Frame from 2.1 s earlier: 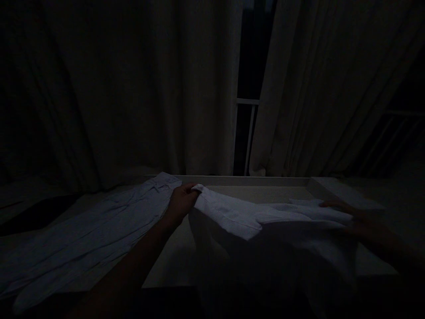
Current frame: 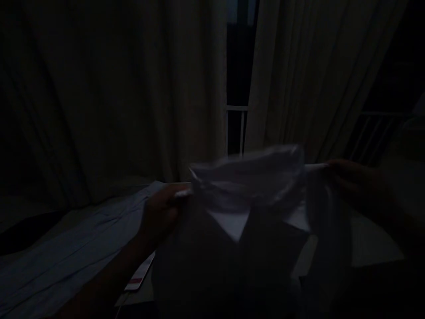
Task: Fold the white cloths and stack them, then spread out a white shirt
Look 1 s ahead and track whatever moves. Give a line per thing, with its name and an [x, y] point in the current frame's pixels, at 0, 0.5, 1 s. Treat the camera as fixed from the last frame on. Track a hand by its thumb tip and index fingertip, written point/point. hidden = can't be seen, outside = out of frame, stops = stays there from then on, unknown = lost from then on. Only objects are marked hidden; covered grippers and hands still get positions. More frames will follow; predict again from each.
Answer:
white collared shirt: [249, 244] [251, 247] outside
left hand: [184, 196]/[184, 190] [150, 182]/[151, 180] [181, 270]/[177, 259]
right hand: [332, 169]/[325, 168] [363, 180]/[346, 176] [300, 257]/[295, 247]

